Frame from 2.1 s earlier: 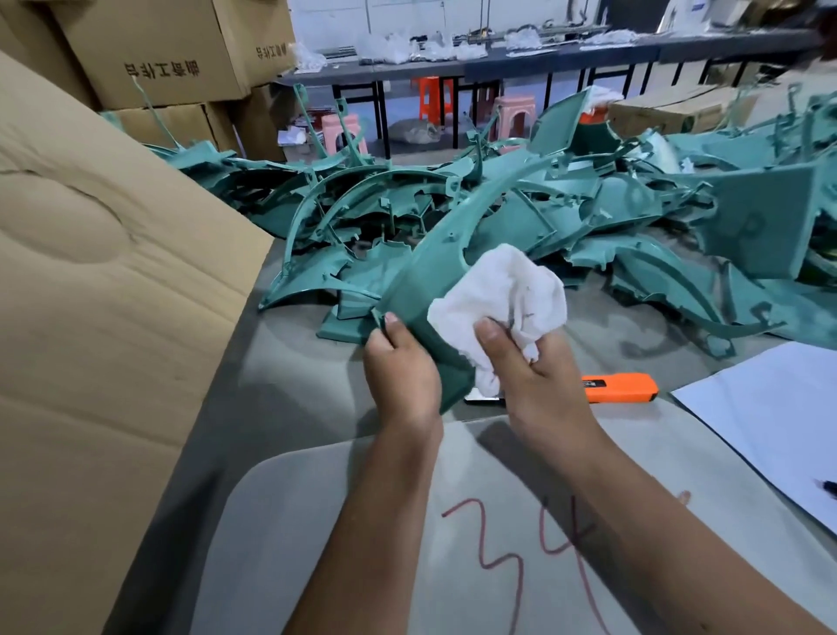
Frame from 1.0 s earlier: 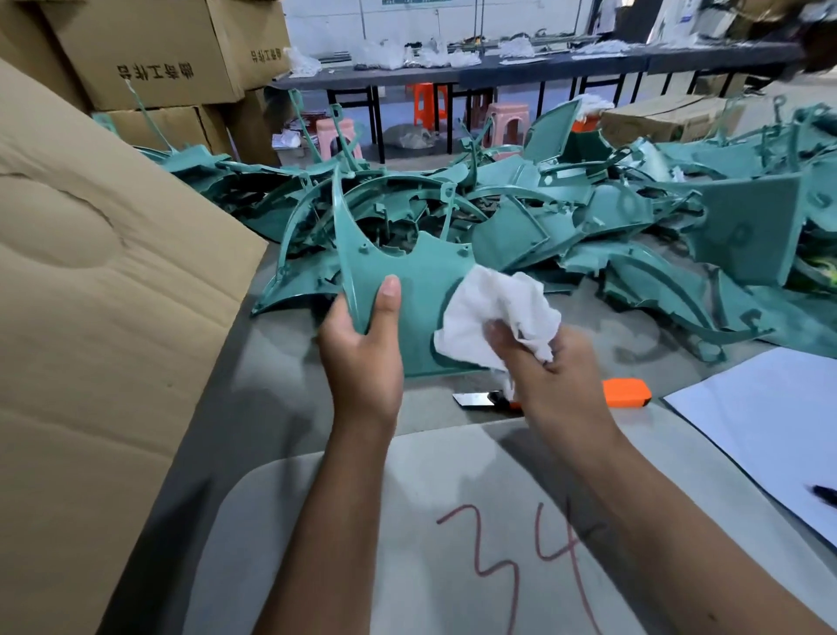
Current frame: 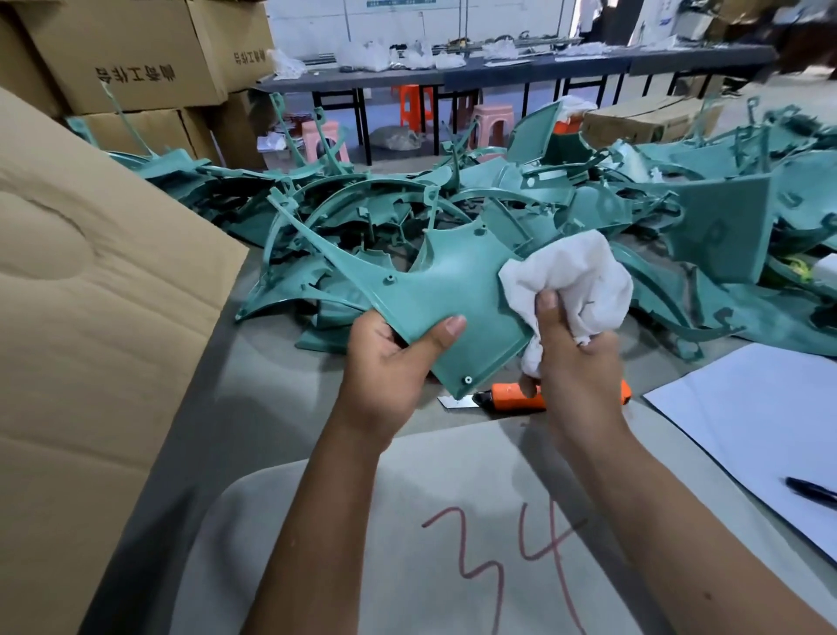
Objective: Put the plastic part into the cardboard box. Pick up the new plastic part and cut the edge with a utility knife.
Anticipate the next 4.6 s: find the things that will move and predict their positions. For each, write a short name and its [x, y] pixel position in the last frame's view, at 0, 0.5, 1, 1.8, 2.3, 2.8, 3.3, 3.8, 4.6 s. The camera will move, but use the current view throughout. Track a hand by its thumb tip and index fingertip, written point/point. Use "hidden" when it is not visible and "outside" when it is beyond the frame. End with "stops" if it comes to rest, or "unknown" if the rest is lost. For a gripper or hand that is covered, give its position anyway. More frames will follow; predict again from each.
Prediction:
green plastic part: [455, 299] [434, 300] [411, 247] hidden hidden hidden hidden hidden hidden
white cloth: [572, 281] [520, 251] [468, 300] stops
green plastic part: [298, 284] [298, 284] hidden hidden hidden [351, 274] [383, 269] [314, 295] [444, 355]
orange utility knife: [521, 397] [521, 397] [521, 397] [521, 397] [521, 397] [521, 397] [521, 397] [525, 397] [546, 340]
left hand: [452, 320]/[454, 293] [354, 287]/[400, 308] [335, 166]/[318, 239] unknown
right hand: [547, 287]/[530, 335] [498, 323]/[543, 273] [452, 264]/[442, 237] outside [260, 313]/[275, 301] [393, 252]/[386, 265] [519, 286]/[556, 242] [490, 422]/[496, 370] [498, 336]/[504, 325]

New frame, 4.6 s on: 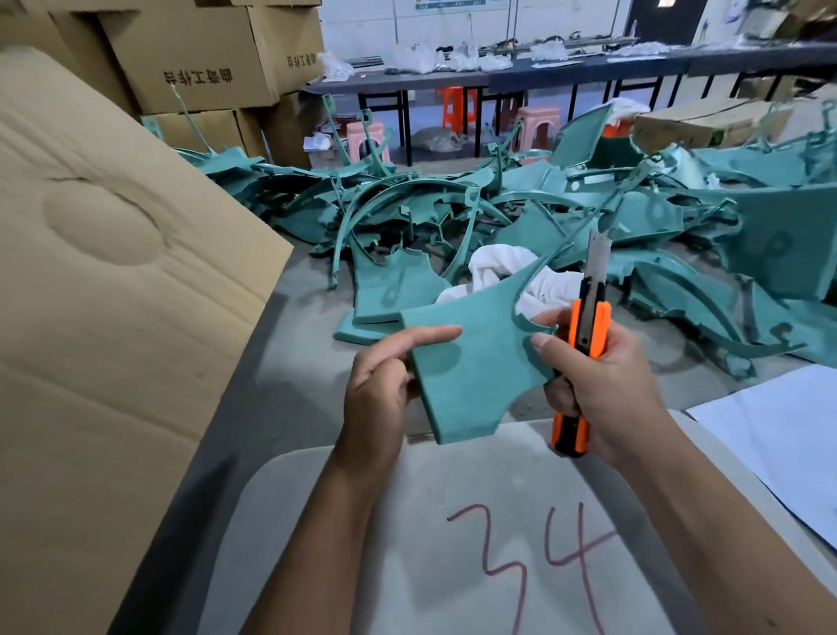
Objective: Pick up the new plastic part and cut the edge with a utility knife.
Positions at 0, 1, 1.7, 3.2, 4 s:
green plastic part: [477, 354] [418, 352] [426, 383] [430, 391] [412, 366]
orange utility knife: [585, 343] [541, 351] [525, 383] [542, 376] [540, 374]
left hand: [412, 369]/[456, 332] [395, 368]/[403, 344] [390, 374]/[402, 375] [399, 380]/[408, 381] [373, 382]/[374, 377]
right hand: [534, 337]/[541, 327] [526, 329]/[535, 365] [500, 379]/[528, 400] [522, 373]/[558, 396] [518, 369]/[542, 382]

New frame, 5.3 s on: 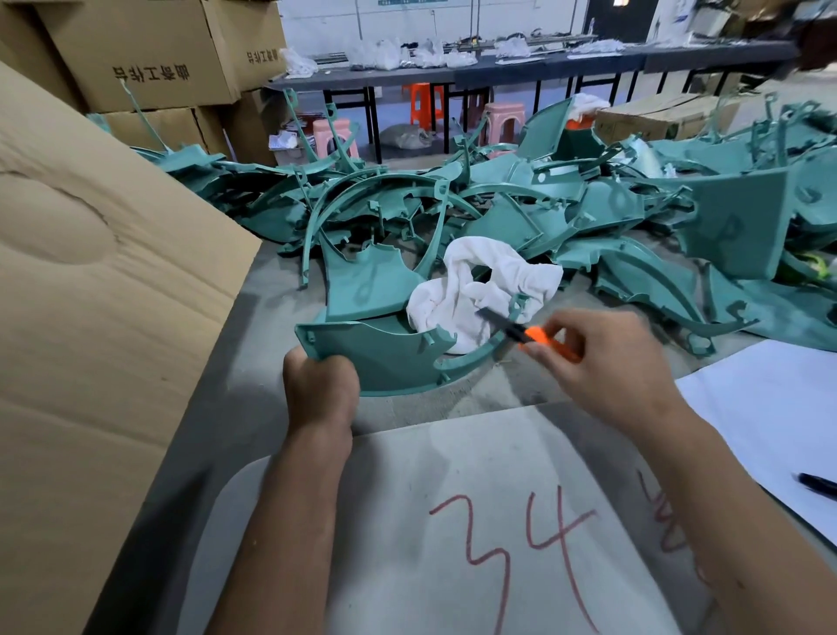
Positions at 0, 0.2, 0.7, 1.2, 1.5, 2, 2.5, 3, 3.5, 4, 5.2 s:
green plastic part: [382, 357] [381, 358] [369, 366] [362, 364] [357, 366] [357, 367] [380, 351] [388, 383] [393, 385] [389, 386] [375, 382]
orange utility knife: [543, 340] [535, 359] [529, 370] [587, 328] [572, 338] [568, 340] [483, 355] [507, 366] [502, 372] [494, 380] [490, 364]
left hand: [340, 383]/[341, 357] [338, 385]/[339, 356] [323, 385]/[326, 356] [311, 361]/[338, 346] [309, 372]/[333, 366] [319, 373]/[337, 358] [346, 340]/[345, 350] [370, 341]/[364, 364] [368, 351]/[365, 370] [371, 363]/[356, 373] [347, 380]/[350, 370]
right hand: [525, 344]/[546, 350] [517, 361]/[538, 363] [511, 373]/[535, 375] [567, 326]/[590, 335] [557, 337]/[577, 346] [550, 336]/[564, 339] [480, 338]/[480, 354] [487, 364]/[503, 368] [482, 372]/[494, 373] [479, 385]/[491, 391] [475, 369]/[471, 362]

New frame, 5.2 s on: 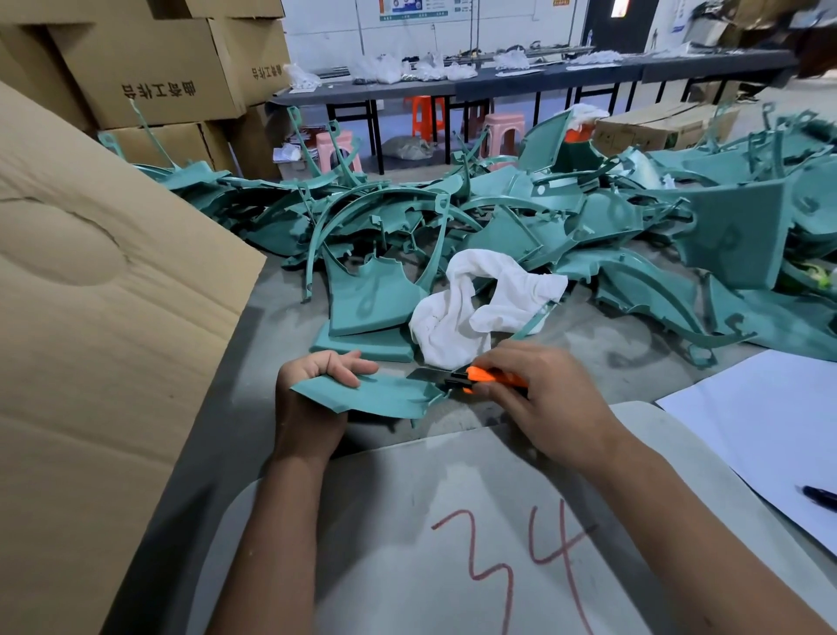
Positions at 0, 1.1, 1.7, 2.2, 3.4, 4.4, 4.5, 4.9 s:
green plastic part: [377, 395] [376, 393] [378, 394] [375, 392] [372, 373] stops
orange utility knife: [490, 377] [485, 375] [488, 371] [522, 342] [481, 372] [487, 372] [485, 372] [472, 374]
left hand: [349, 393]/[352, 384] [350, 390]/[352, 386] [348, 391]/[353, 385] [348, 376]/[348, 376] [335, 381]/[348, 375] [335, 383]/[352, 370] [336, 384]/[353, 370] [332, 378]/[359, 362]
right hand: [476, 382]/[471, 375] [471, 375]/[468, 371] [478, 378]/[473, 371] [507, 344]/[507, 347] [471, 373]/[490, 386] [477, 371]/[493, 386] [475, 370]/[488, 385] [465, 378]/[488, 396]

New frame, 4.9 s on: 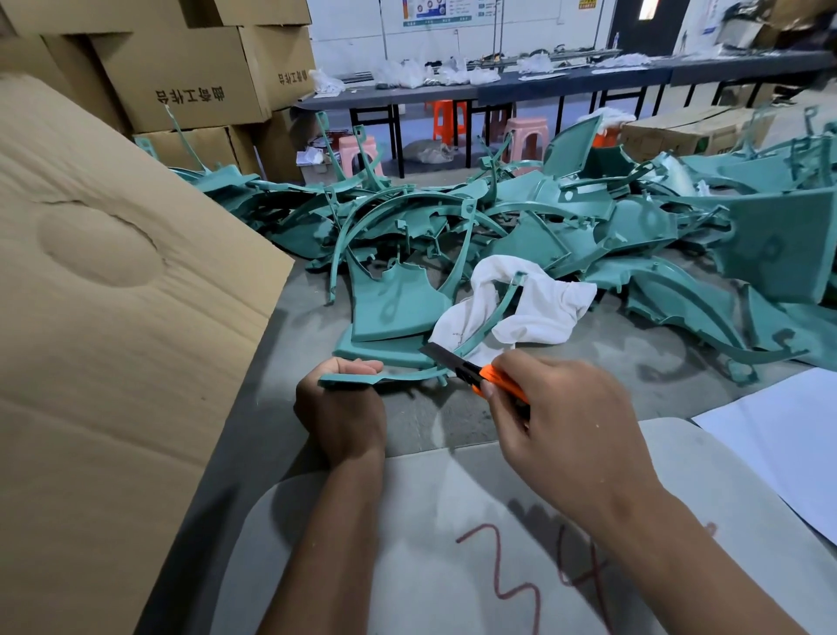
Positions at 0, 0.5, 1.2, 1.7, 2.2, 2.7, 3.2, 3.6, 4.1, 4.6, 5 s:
green plastic part: [395, 376] [433, 358] [446, 344] [457, 350] [455, 347] [457, 349] [409, 313] [456, 322] [517, 406] [499, 299] [507, 326]
orange utility knife: [501, 384] [539, 350] [548, 341] [573, 335] [576, 333] [578, 328] [585, 359] [606, 377] [611, 381] [586, 390] [605, 372]
left hand: [357, 383]/[383, 367] [445, 363]/[450, 339] [447, 352]/[449, 341] [455, 359]/[452, 348] [453, 354]/[447, 368] [455, 356]/[454, 345] [363, 319]/[396, 301] [434, 327]/[465, 311] [422, 323]/[493, 343] [481, 327]/[495, 302] [492, 341]/[515, 348]
right hand: [493, 388]/[518, 407] [531, 344]/[534, 360] [539, 339]/[546, 352] [565, 329]/[575, 344] [568, 323]/[571, 342] [569, 323]/[571, 342] [528, 330]/[550, 348] [553, 328]/[564, 334] [550, 342]/[549, 336] [531, 346]/[553, 365] [550, 324]/[562, 338]

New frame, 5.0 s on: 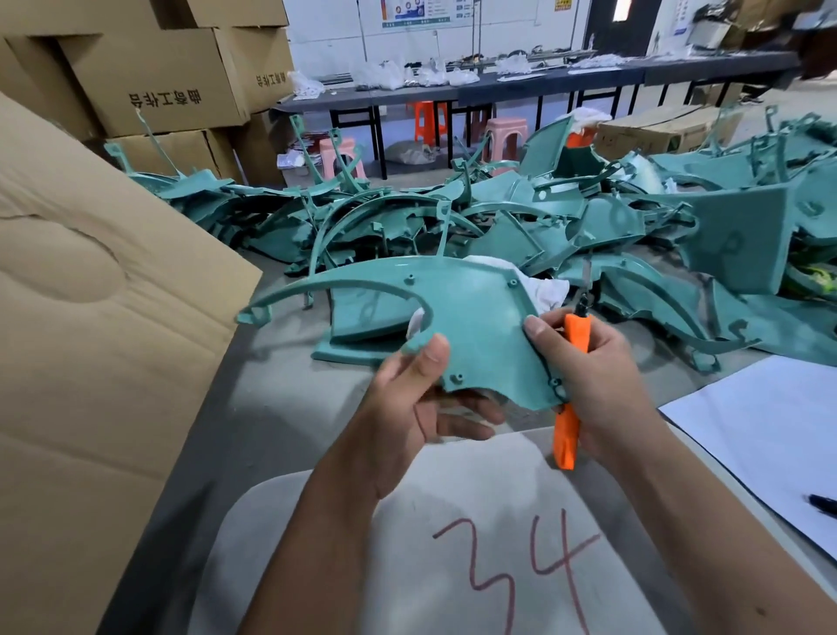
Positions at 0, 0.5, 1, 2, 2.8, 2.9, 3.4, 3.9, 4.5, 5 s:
green plastic part: [477, 325] [472, 294] [440, 317] [426, 300] [477, 318] [454, 297] [424, 302] [420, 292] [412, 310] [399, 350]
orange utility knife: [573, 367] [583, 360] [525, 341] [553, 325] [575, 350] [566, 355] [553, 323] [533, 331] [512, 370] [509, 377]
left hand: [459, 340]/[486, 346] [465, 313]/[459, 306] [443, 321]/[439, 328] [409, 324]/[404, 324] [455, 318]/[459, 331] [423, 302]/[428, 332] [388, 303]/[405, 311] [381, 299]/[400, 303] [376, 317]/[386, 302] [366, 318]/[380, 358]
right hand: [520, 321]/[532, 335] [603, 290]/[569, 320] [510, 336]/[529, 362] [536, 321]/[549, 352] [540, 311]/[549, 322] [548, 303]/[539, 335] [538, 316]/[548, 350] [515, 321]/[528, 346] [488, 359]/[504, 380] [484, 363]/[514, 392]

